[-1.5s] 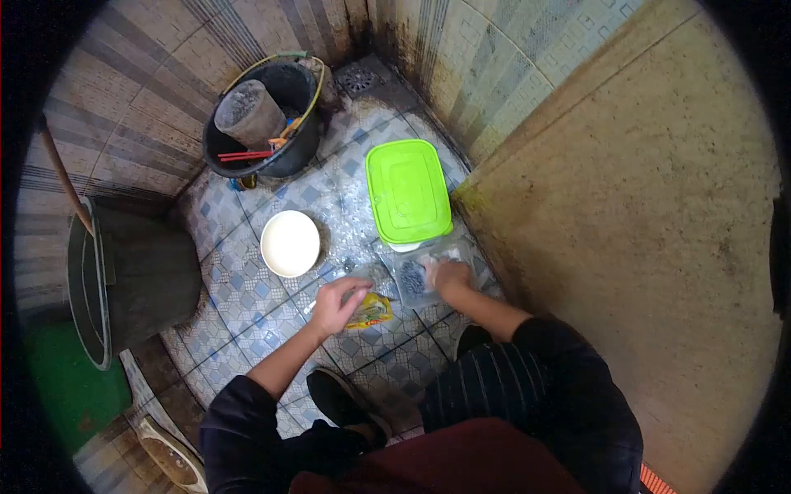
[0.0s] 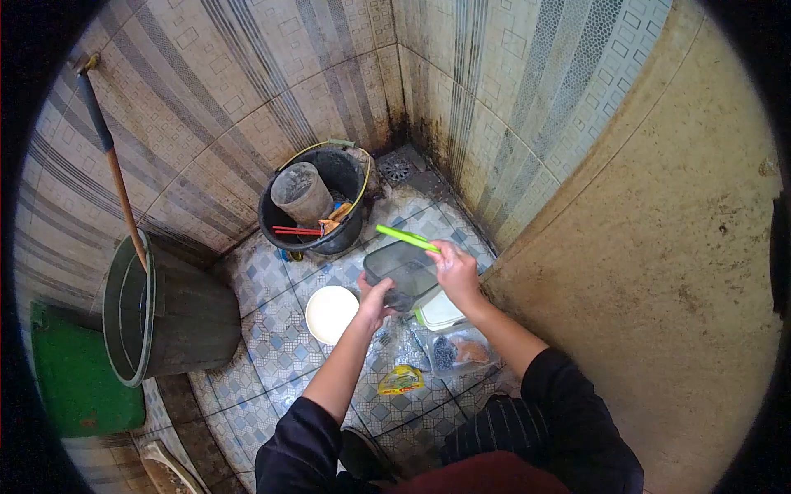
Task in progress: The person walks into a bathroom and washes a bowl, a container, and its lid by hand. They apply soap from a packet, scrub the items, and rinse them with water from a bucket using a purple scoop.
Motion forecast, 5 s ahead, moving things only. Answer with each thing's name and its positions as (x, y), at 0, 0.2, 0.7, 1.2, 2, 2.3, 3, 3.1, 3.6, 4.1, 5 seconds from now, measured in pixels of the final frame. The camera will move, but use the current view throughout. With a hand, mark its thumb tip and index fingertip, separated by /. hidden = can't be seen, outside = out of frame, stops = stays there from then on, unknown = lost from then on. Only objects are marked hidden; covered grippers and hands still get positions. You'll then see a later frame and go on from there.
green plastic lid: (408, 238) (434, 237) (439, 294) stops
clear gray plastic container: (400, 273) (369, 250) (380, 240) (378, 249) (375, 273) (372, 274) (376, 290) (373, 286) (381, 287) (392, 293) (366, 257)
soapy pinkish sponge: (471, 352) (471, 352) (470, 348) (477, 342) (350, 257) (368, 289) (368, 289) (385, 282) (369, 313) (356, 325) (297, 269)
left hand: (393, 282)/(370, 273) (357, 277)/(324, 258) (383, 276)/(333, 244) (359, 272)/(327, 240) (333, 267)/(329, 247) (333, 275)/(316, 254) (323, 277)/(330, 259) (324, 277)/(329, 257) (340, 278)/(331, 263) (336, 266)/(330, 254) (306, 252)/(321, 241)
right hand: (431, 254)/(434, 246) (463, 266)/(463, 256) (461, 346)/(470, 336) (475, 338)/(486, 339) (349, 276)/(344, 259) (368, 286)/(377, 270) (373, 301)/(362, 281) (382, 287)/(378, 269) (352, 302)/(359, 317) (350, 333)/(340, 314) (307, 271)/(328, 266)

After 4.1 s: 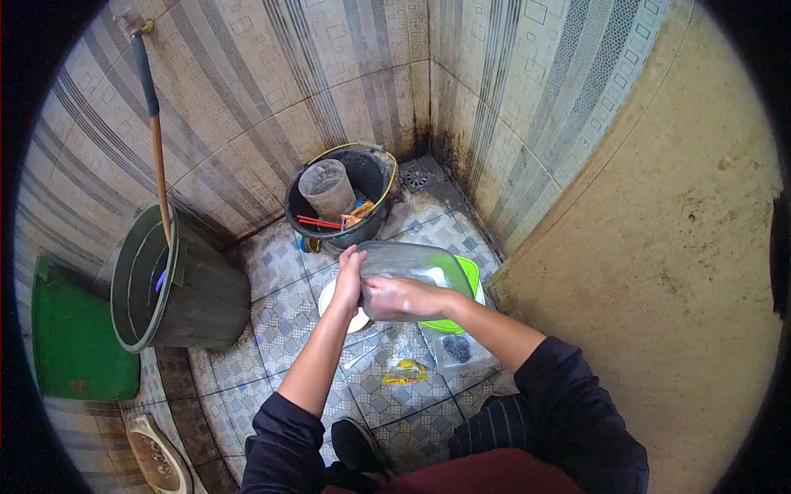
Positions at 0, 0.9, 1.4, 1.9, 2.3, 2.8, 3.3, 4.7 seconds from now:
green plastic lid: (455, 285) (455, 285) (455, 285) (440, 295) (440, 287) (435, 275) (412, 260) (362, 247)
clear gray plastic container: (412, 279) (404, 241) (409, 262) (300, 293) (306, 314) (318, 314) stops
soapy pinkish sponge: (382, 298) (335, 242) (401, 273) (440, 291) (432, 300) (414, 287) (388, 268) (351, 264)
left hand: (361, 252)/(355, 243) (334, 238)/(349, 228) (397, 273)/(393, 280) (309, 338)/(307, 332) (308, 352)/(315, 345) (391, 303)/(384, 273) (379, 258)/(389, 249) (328, 255)/(345, 241)
right hand: (373, 308)/(363, 294) (338, 250)/(357, 249) (423, 243)/(411, 247) (431, 278)/(437, 291) (425, 323)/(439, 307) (420, 272)/(423, 273) (381, 267)/(387, 257) (364, 285)/(345, 255)

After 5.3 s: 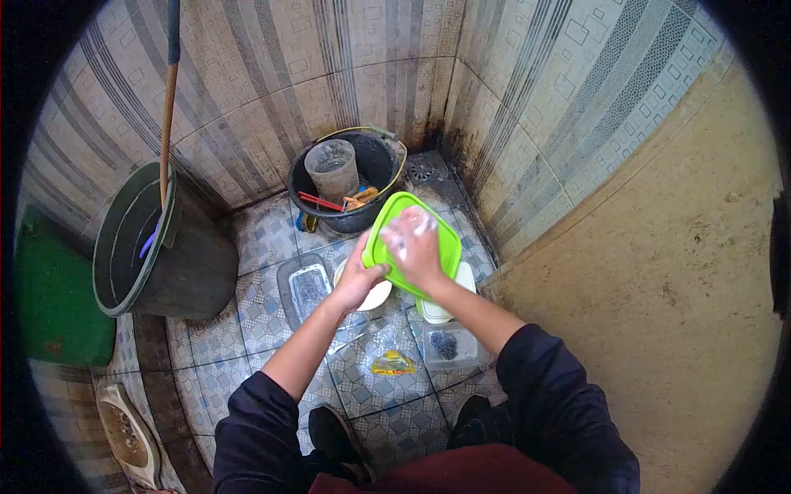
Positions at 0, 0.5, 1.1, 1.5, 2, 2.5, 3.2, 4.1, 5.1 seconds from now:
green plastic lid: (413, 245) (379, 225) (374, 264) (374, 283) (156, 321) (98, 325) (97, 314) (260, 269) (409, 232)
soapy pinkish sponge: (409, 232) (409, 254) (425, 262) (461, 350) stops
purple water scoop: (148, 245) (148, 245) (148, 245) (148, 245) (148, 245) (148, 245) (157, 231) (131, 182) (439, 170)
left hand: (387, 268)/(379, 229) (346, 256)/(340, 214) (353, 281)/(351, 249) (369, 311)/(391, 299) (207, 321)/(219, 310) (156, 285)/(159, 285) (156, 281)/(160, 280) (272, 255)/(281, 247) (372, 200)/(375, 201)
right hand: (386, 234)/(395, 225) (391, 260)/(399, 253) (417, 259)/(427, 260) (455, 331)/(459, 326) (215, 225)/(219, 215) (119, 250)/(123, 245) (146, 217)/(147, 208) (142, 177)/(168, 190) (456, 202)/(471, 201)

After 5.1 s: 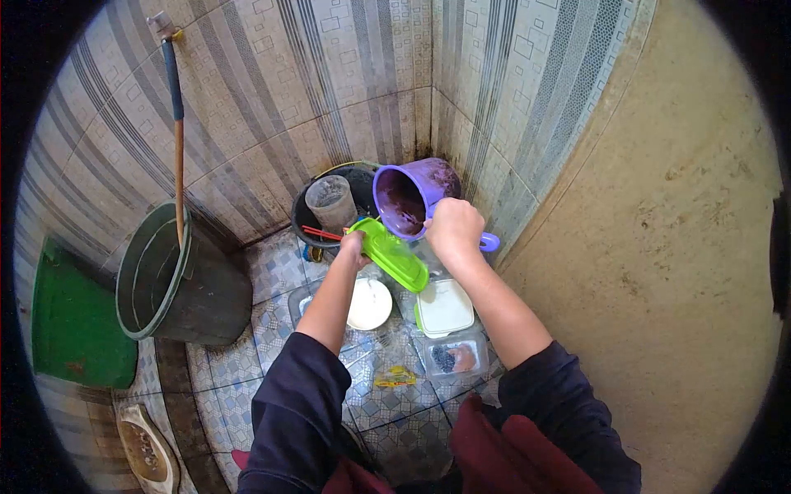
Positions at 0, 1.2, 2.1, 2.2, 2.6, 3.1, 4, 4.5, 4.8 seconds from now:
green plastic lid: (391, 254) (419, 270) (409, 266) (407, 273) (409, 260) (401, 252) (280, 293) (196, 334) (197, 331)
purple water scoop: (414, 198) (414, 217) (410, 196) (406, 191) (408, 190) (408, 183) (258, 167) (152, 287) (130, 281)
left hand: (364, 229)/(368, 230) (395, 283)/(417, 277) (400, 266)/(409, 253) (402, 246)/(401, 232) (380, 223)/(385, 222) (391, 249)/(397, 238) (265, 308)/(269, 297) (224, 367)/(225, 362) (224, 363)/(225, 356)
right hand: (428, 224)/(442, 222) (447, 232)/(452, 228) (439, 227)/(443, 223) (436, 227)/(439, 224) (438, 225)/(443, 222) (444, 220)/(442, 224) (298, 214)/(299, 196) (164, 279)/(169, 280) (148, 274)/(156, 265)

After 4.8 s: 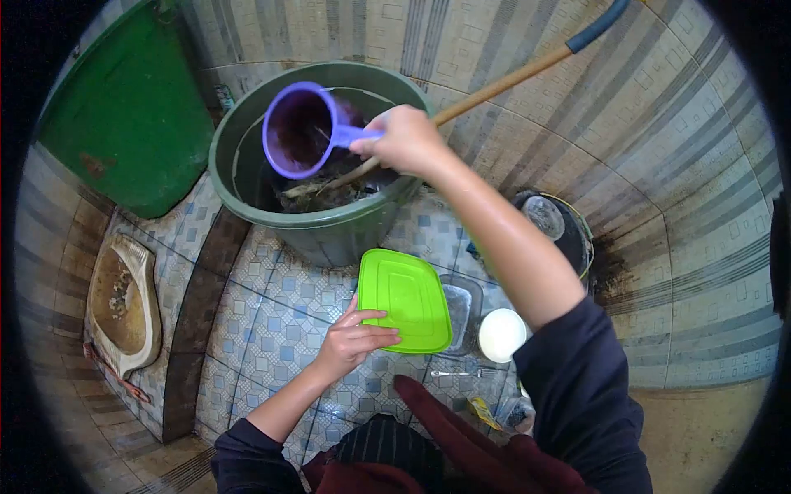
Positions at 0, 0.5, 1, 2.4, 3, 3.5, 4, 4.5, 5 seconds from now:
green plastic lid: (404, 301) (529, 302) (543, 320) (245, 410) stops
clear gray plastic container: (457, 314) (457, 314) (457, 314) (457, 314) (457, 314) (445, 317) (452, 312) (472, 322) (470, 318)
purple water scoop: (305, 130) (566, 234) (629, 279) (388, 276) (297, 184) (386, 86) (537, 297) (535, 349) (540, 347)
left hand: (381, 341)/(396, 339) (496, 301)/(520, 305) (555, 289)/(552, 275) (274, 436)/(265, 424) (421, 352)/(424, 347) (419, 348)/(419, 349) (439, 353)/(448, 349) (464, 356)/(470, 348) (474, 354)/(477, 338)
right hand: (354, 150)/(370, 147) (594, 307)/(603, 292) (623, 350)/(632, 339) (474, 352)/(483, 334) (333, 194)/(336, 186) (478, 96)/(472, 121) (551, 337)/(557, 330) (539, 382)/(547, 376) (551, 382)/(554, 379)

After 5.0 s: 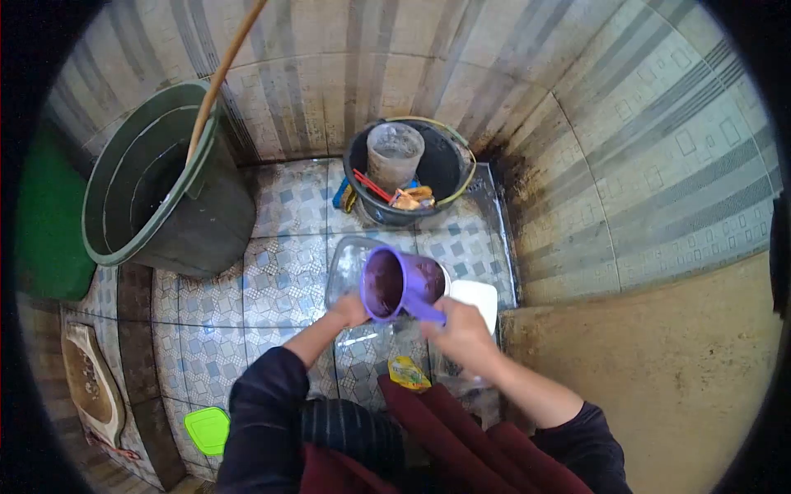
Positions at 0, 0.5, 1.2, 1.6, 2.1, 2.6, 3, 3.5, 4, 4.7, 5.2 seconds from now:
clear gray plastic container: (355, 273) (374, 254) (360, 269) (357, 266) (363, 264) (319, 264) (279, 265) (334, 250) (476, 241) (469, 231) (479, 235)
purple water scoop: (399, 284) (455, 206) (442, 248) (398, 254) (413, 175) (114, 154) (127, 209) (205, 44) (579, 204) (606, 228) (603, 225)
left hand: (374, 309)/(374, 291) (365, 263)/(368, 262) (355, 320)/(358, 308) (378, 288)/(373, 261) (362, 312)/(361, 301) (292, 245)/(299, 229) (262, 253)/(256, 235) (309, 215)/(315, 216) (468, 196)/(477, 208) (456, 187)/(447, 211) (478, 195)/(480, 213)
right hand: (428, 323)/(436, 317) (484, 260)/(487, 259) (452, 298)/(458, 285) (416, 322)/(424, 314) (443, 274)/(450, 268) (149, 171)/(152, 162) (138, 199)/(148, 201) (326, 28)/(324, 48) (587, 272)/(590, 257) (604, 295)/(607, 284) (601, 294)/(604, 283)

